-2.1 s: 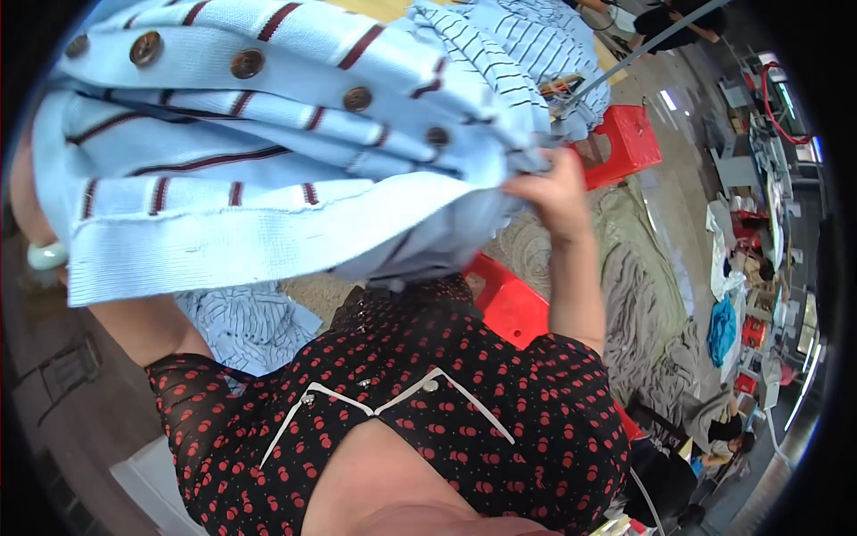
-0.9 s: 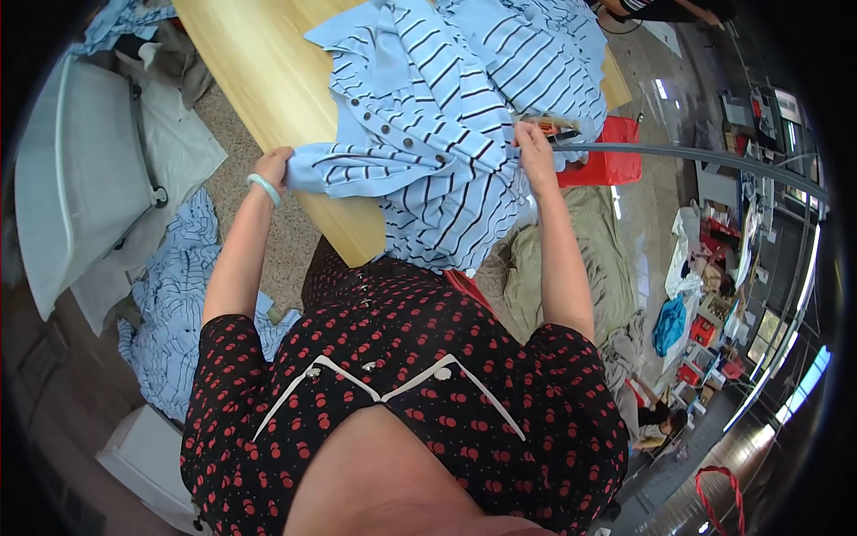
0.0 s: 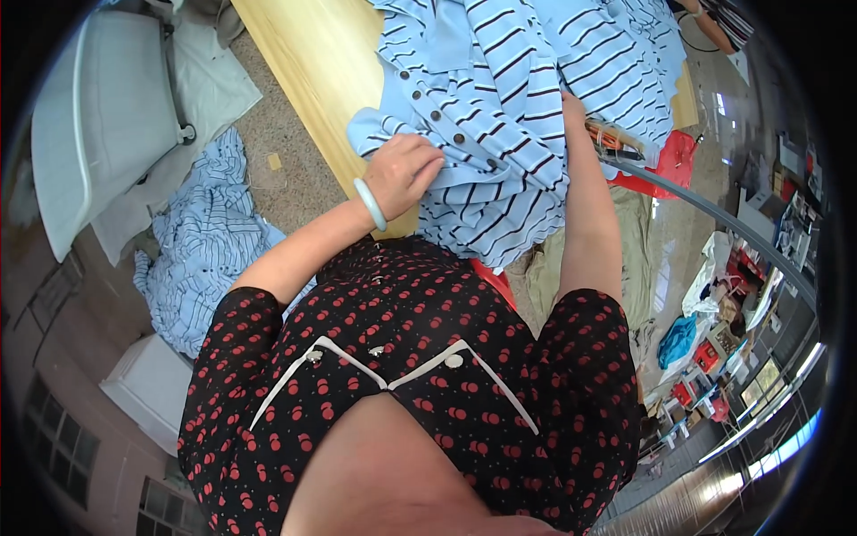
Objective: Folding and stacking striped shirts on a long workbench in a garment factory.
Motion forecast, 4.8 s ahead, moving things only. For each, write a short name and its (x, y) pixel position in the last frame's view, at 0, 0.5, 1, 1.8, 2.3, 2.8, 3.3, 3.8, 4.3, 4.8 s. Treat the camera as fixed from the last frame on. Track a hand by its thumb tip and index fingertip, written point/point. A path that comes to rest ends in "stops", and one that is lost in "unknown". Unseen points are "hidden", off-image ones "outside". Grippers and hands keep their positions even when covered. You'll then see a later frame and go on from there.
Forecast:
light blue striped buttoned shirt: (479, 167) (456, 165) (471, 160) (468, 156) (451, 164) (464, 172) (477, 170) (486, 158) (484, 182) (464, 170)
left hand: (437, 163)/(437, 157) (374, 91)/(377, 98) (405, 56)/(400, 93) (398, 69)/(396, 80) (366, 115)/(377, 117) (372, 132)/(380, 130) (391, 110)/(388, 117) (392, 106)/(393, 114) (373, 133)/(363, 137) (366, 129)/(362, 124)
right hand: (551, 96)/(554, 97) (526, 138)/(525, 125) (394, 179)/(386, 168) (399, 155)/(393, 147) (366, 142)/(367, 132) (383, 142)/(386, 135) (387, 131)/(390, 125) (386, 122)/(391, 113) (382, 138)/(382, 128) (379, 131)/(382, 128)

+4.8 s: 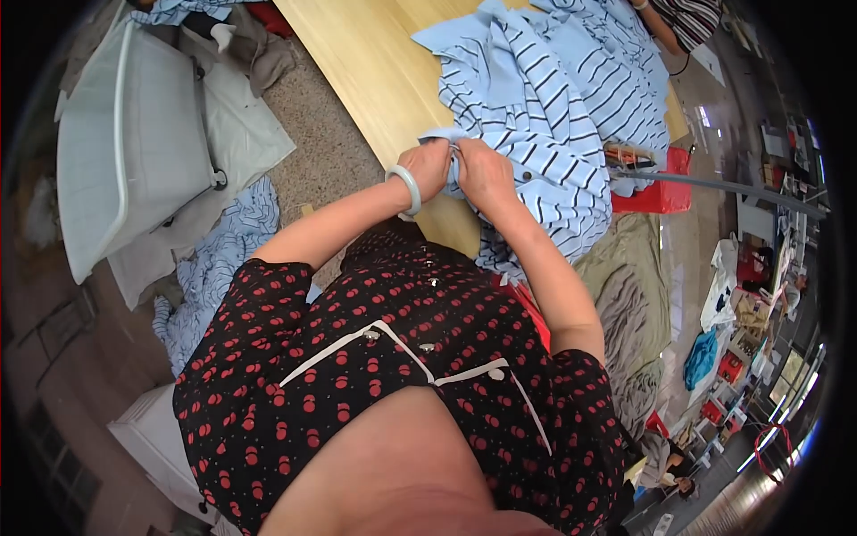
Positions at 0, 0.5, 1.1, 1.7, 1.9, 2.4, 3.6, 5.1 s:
left hand: (449, 154)/(442, 152) (445, 148)/(438, 148) (444, 143)/(436, 145) (442, 144)/(438, 153) (427, 160)/(426, 165) (468, 177)/(466, 166) (490, 152)/(481, 158) (477, 153)/(475, 152)
right hand: (463, 154)/(464, 153) (462, 151)/(459, 143) (463, 149)/(459, 142) (459, 154)/(463, 152) (473, 182)/(476, 178) (470, 193)/(473, 191) (497, 164)/(497, 156) (503, 162)/(499, 156)

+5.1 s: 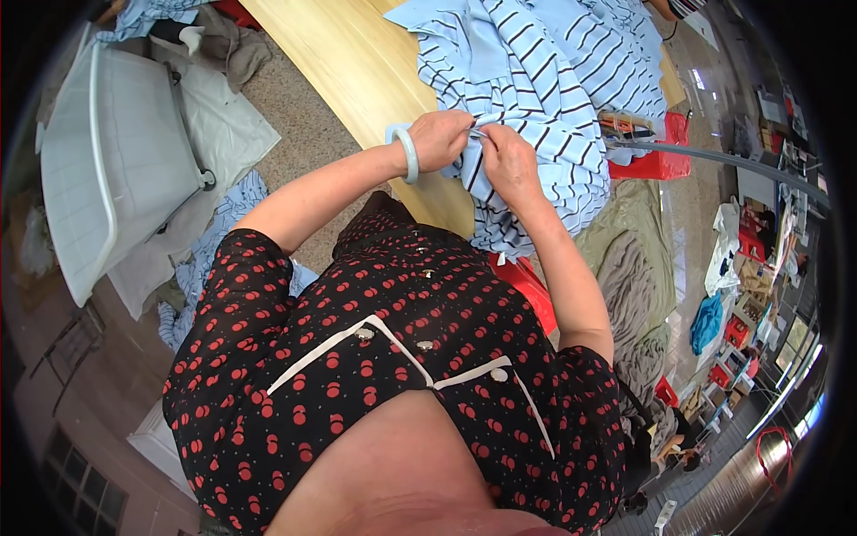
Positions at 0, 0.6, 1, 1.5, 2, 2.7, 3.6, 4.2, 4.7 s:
light blue striped buttoned shirt: (525, 163) (516, 169) (514, 166) (519, 169) (515, 172) stops
left hand: (462, 132)/(460, 131) (467, 132)/(460, 136) (455, 137)/(448, 142) (500, 150)/(488, 137) (498, 140)/(482, 142) (505, 130)/(490, 130) (508, 137)/(493, 143) (496, 142)/(489, 139) (493, 138)/(488, 136)
right hand: (490, 139)/(486, 133) (483, 135)/(484, 131) (497, 167)/(498, 160) (502, 172)/(505, 164) (511, 156)/(510, 149) (512, 160)/(508, 152) (516, 149)/(517, 138) stops

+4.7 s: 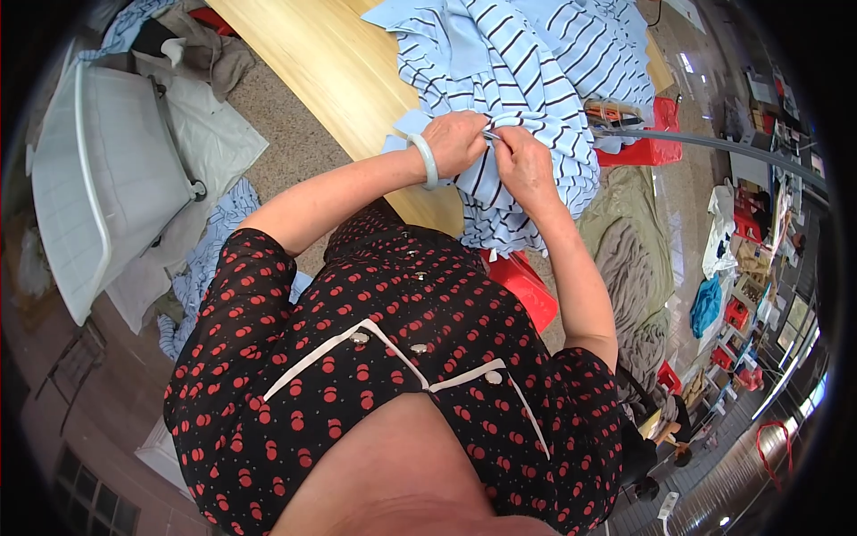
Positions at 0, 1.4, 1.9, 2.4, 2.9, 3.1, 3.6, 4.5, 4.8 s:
light blue striped buttoned shirt: (498, 169) (502, 167) (503, 165) (505, 167) (508, 174) (509, 175) (517, 176) (526, 178) (528, 182)
left hand: (478, 135)/(473, 133) (511, 133)/(505, 122) (526, 128)/(509, 128) (525, 135)/(511, 129) (514, 133)/(507, 127) (513, 131)/(507, 127) (508, 134)/(503, 131) (523, 130)/(514, 122) (528, 148)/(532, 141)
right hand: (503, 142)/(498, 135) (517, 152)/(518, 145) (532, 144)/(533, 135) (537, 142)/(541, 132) (533, 141)/(535, 136) (535, 142)/(536, 135) (531, 140)/(531, 135) (550, 159)/(550, 151) (551, 160)/(549, 152)

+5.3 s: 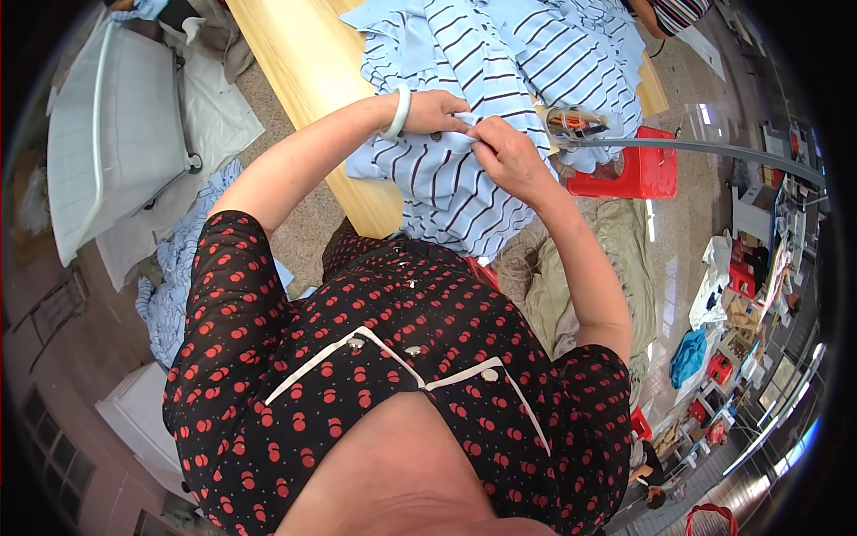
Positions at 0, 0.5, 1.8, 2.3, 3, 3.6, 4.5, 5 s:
light blue striped buttoned shirt: (453, 172) (453, 168) (488, 185) (498, 187) (489, 199) (463, 197) (451, 199) (255, 274)
left hand: (462, 133)/(461, 132) (464, 142)/(465, 133) (464, 145)/(451, 138) (454, 138)/(450, 132) (454, 136)/(451, 130) (468, 134)/(466, 131) (503, 189)/(507, 154) (200, 300)/(209, 278)
right hand: (480, 144)/(477, 137) (479, 147)/(474, 138) (476, 150)/(472, 139) (475, 147)/(471, 140) (476, 139)/(471, 131) (492, 137)/(492, 128) (564, 175)/(563, 160) (268, 238)/(245, 164)

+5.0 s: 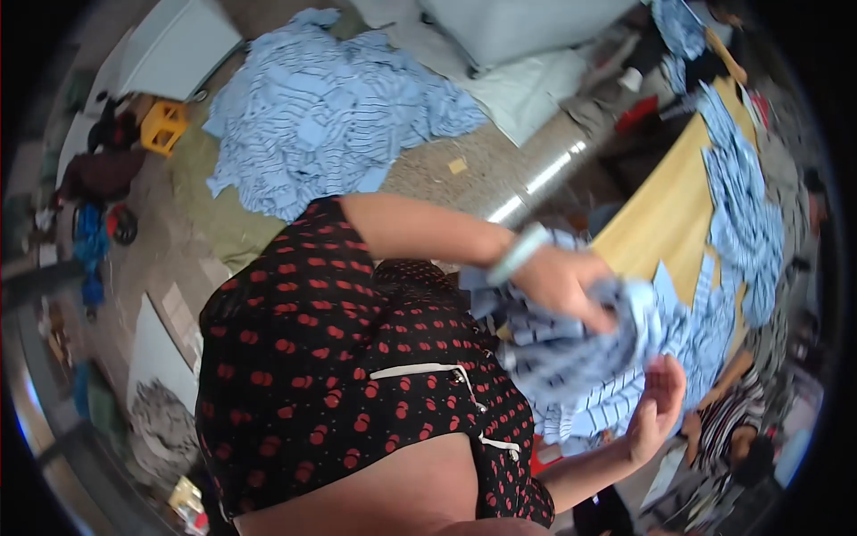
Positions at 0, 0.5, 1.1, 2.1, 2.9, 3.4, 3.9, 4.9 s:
light blue striped buttoned shirt: (569, 328) (292, 13) (627, 162) (627, 162) (627, 162) (627, 162) (627, 162) hidden
light blue striped buttoned shirt: (609, 395) (609, 395) (609, 395) (679, 346) (665, 360) (663, 369) (640, 365) (645, 379)
left hand: (607, 332)/(609, 325) (221, 73)/(218, 77) (484, 204)/(479, 208) (600, 286)/(592, 287) (624, 311)/(617, 309) (639, 297)/(619, 313) (630, 313)/(623, 312) (631, 305)/(622, 302)
right hand: (649, 405)/(671, 360) (627, 287)/(624, 272) (627, 358)/(629, 358) (636, 334)/(643, 334) (636, 392)/(636, 397) (589, 410)/(594, 408) (560, 418)/(568, 416) (581, 305)/(582, 305)

